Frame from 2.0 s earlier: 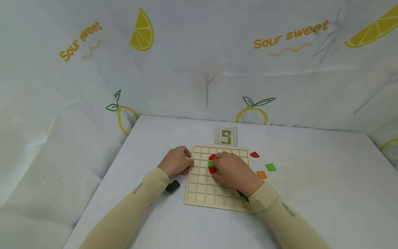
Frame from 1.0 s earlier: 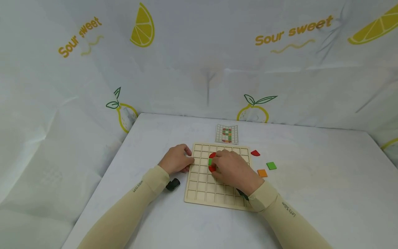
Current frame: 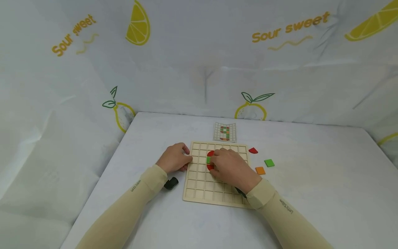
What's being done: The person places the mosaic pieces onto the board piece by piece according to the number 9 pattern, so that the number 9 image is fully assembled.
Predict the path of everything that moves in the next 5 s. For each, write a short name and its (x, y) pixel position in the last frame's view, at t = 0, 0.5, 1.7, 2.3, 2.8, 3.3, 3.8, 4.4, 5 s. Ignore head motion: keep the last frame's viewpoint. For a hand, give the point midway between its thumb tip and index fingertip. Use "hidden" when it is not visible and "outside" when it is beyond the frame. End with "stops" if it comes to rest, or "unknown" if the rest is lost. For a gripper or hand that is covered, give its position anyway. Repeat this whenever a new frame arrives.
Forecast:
green square mosaic piece: (269, 163) (269, 163) (271, 162) (271, 162) (263, 161) (235, 161) (223, 167) (220, 168) (219, 169)
right hand: (217, 172) (229, 165) (278, 167) (278, 166) (269, 164) (241, 164) (230, 171) stops

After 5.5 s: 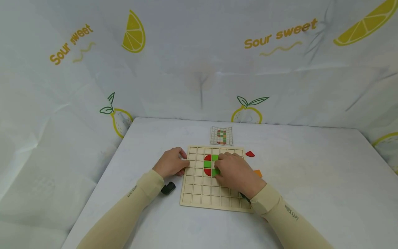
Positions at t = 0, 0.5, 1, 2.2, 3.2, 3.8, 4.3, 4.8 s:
orange square mosaic piece: (268, 216) (268, 216) (268, 216) (268, 214) (232, 175) (226, 174) stops
right hand: (223, 176) (229, 176) (255, 178) (272, 221) (238, 178) (232, 176) stops

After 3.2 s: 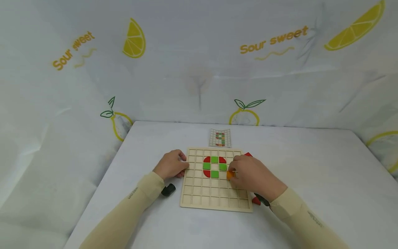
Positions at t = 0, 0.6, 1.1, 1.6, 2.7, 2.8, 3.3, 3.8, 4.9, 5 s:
orange square mosaic piece: (231, 176) (224, 174) stops
right hand: (236, 178) (231, 176) (230, 177) (229, 177) (231, 177) (231, 176) (233, 170) (248, 170) (268, 193) (268, 192)

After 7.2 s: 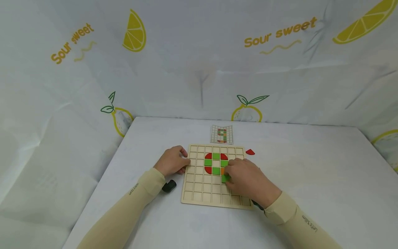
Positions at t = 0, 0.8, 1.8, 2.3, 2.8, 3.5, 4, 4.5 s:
green square mosaic piece: hidden hidden hidden hidden (270, 194) (272, 191) (266, 183) (233, 181)
right hand: (232, 182) (233, 182) (239, 181) (269, 191) (274, 200) (278, 197) (271, 189) (241, 185)

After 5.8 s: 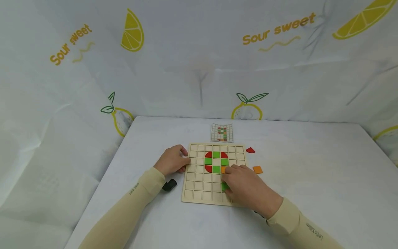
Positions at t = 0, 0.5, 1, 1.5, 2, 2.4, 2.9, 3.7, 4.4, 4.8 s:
red quarter-circle mosaic piece: (250, 150) (250, 150) (250, 150) (250, 150) (250, 150) (250, 150) (250, 150) (252, 152) (243, 175) (229, 193)
right hand: (233, 191) (233, 190) (233, 191) (235, 189) (251, 161) (257, 154) (255, 154) (257, 156) (247, 180) (237, 196)

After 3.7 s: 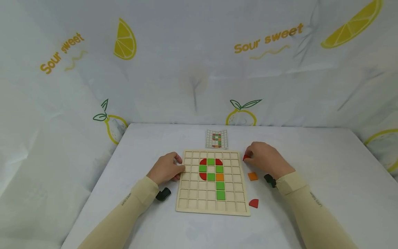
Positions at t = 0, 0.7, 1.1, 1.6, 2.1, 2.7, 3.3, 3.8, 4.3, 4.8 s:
red quarter-circle mosaic piece: (246, 157) (237, 181) (223, 200) (221, 203) stops
right hand: (251, 161) (242, 186) (231, 203) (228, 206) (228, 206) (227, 207) (227, 206) (227, 206) (251, 188) (259, 179)

